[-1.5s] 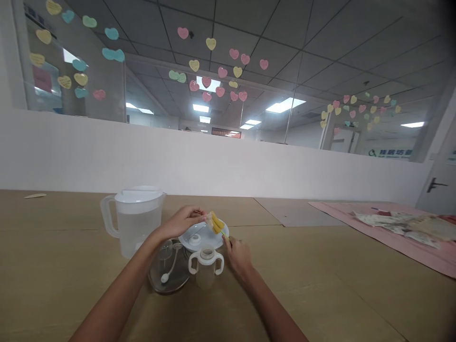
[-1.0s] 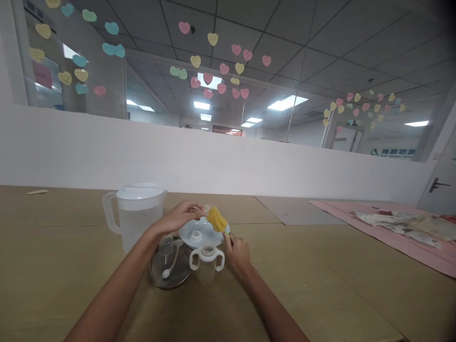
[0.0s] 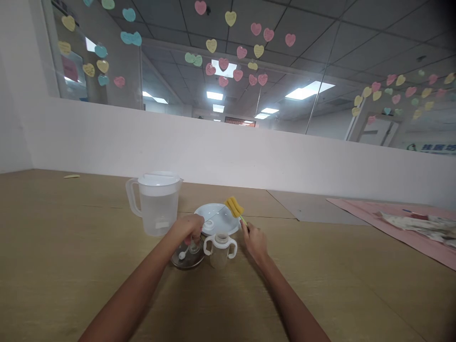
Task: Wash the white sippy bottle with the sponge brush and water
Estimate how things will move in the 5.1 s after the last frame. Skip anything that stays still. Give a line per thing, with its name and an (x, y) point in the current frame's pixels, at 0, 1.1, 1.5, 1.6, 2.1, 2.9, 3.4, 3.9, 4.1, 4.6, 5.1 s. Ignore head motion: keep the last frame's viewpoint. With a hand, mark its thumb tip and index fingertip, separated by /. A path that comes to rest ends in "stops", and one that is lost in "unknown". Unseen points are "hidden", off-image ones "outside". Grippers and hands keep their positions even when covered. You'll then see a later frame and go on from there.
yellow sponge brush with green handle: (236, 209) (234, 208) (234, 212) (234, 214) (224, 219) (228, 218) (222, 211) (229, 209) (232, 209) (241, 204) (225, 204)
sippy bottle with white handles: (219, 251) (219, 251) (219, 251) (219, 251) (219, 251) (219, 251) (219, 251) (219, 251) (219, 251) (224, 235) (208, 203)
white screw collar ring: (209, 224) (220, 211) (225, 206) (226, 206) (218, 203) (227, 208) (196, 216) (192, 251) stops
left hand: (196, 247)/(198, 239) (217, 230)/(209, 229) (225, 217)/(223, 206) (226, 218)/(225, 201) (219, 215)/(222, 199) (224, 218)/(230, 200) (200, 224)/(196, 219) (204, 245)/(198, 236) (220, 235)/(214, 228) (226, 236)/(229, 222) (217, 207)/(216, 190)
right hand: (242, 223)/(245, 232) (242, 223)/(245, 232) (241, 224)/(244, 233) (240, 225)/(243, 233) (236, 229)/(241, 234) (238, 227)/(242, 233) (240, 226)/(244, 233) (243, 224)/(246, 232) (243, 223)/(245, 231) (253, 221)/(248, 228) (247, 222)/(243, 219)

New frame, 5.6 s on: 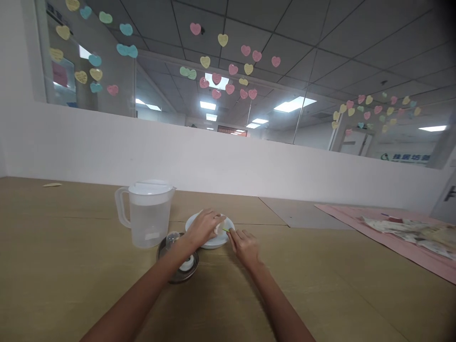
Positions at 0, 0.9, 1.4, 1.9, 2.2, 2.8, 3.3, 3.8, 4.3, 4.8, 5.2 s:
yellow sponge brush with green handle: (225, 229) (243, 240) (237, 237) stops
sippy bottle with white handles: (214, 226) (224, 241) (216, 261) (217, 265) stops
bottle straw with white weighted ball: (174, 265) (174, 265) (174, 265) (174, 265) (174, 265) (184, 236) (202, 202) (208, 205) (210, 207) (207, 214) (208, 213)
thin wire straw brush: (204, 228) (204, 228) (204, 228) (204, 228) (204, 228) (215, 206) (225, 186) (229, 181) (231, 190) (217, 202) (217, 195)
left hand: (215, 231)/(225, 221) (234, 240)/(230, 214) (223, 261)/(228, 232) (184, 254)/(185, 253) (182, 255)/(181, 253) (187, 226)/(189, 226) (205, 207)/(204, 204) (210, 210)/(213, 208) (212, 209)/(214, 209) (213, 212)/(217, 214) (215, 212)/(217, 216)
right hand: (231, 234)/(230, 231) (250, 238)/(251, 244) (246, 243)/(246, 247) (233, 226)/(233, 226) (210, 232)/(207, 233) unknown

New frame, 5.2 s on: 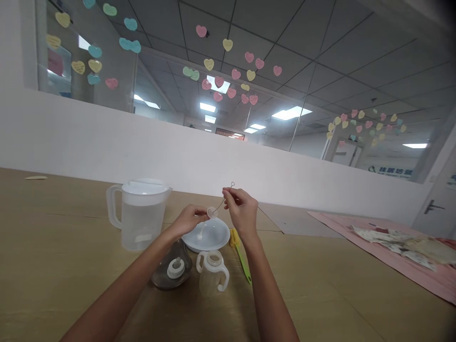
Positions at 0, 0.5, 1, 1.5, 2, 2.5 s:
left hand: (212, 216)/(213, 220) (217, 213)/(221, 215) (219, 214)/(222, 217) (218, 217)/(221, 219) (213, 208)/(216, 211) (215, 208)/(217, 211)
right hand: (227, 191)/(223, 192) (215, 198)/(211, 198) (223, 194)/(220, 185) (224, 198)/(217, 193) (216, 204)/(209, 189) (233, 199)/(214, 187)

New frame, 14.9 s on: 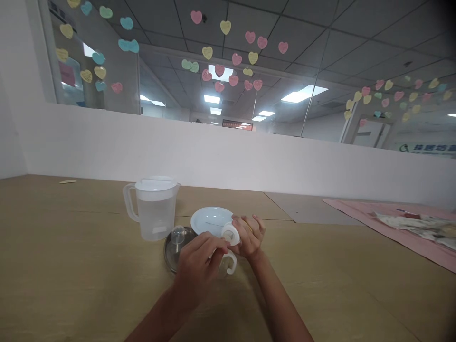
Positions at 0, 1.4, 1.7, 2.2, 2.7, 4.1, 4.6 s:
white screw collar ring: (231, 235) (223, 245) (224, 244) hidden hidden (224, 244) (224, 245)
left hand: (224, 245)/(227, 257) (222, 259)/(217, 234) (224, 259)/(219, 235) (224, 260)/(218, 235) (224, 260)/(220, 240) stops
right hand: (224, 241)/(228, 225) (226, 242)/(217, 240) (231, 239)/(222, 226) unknown

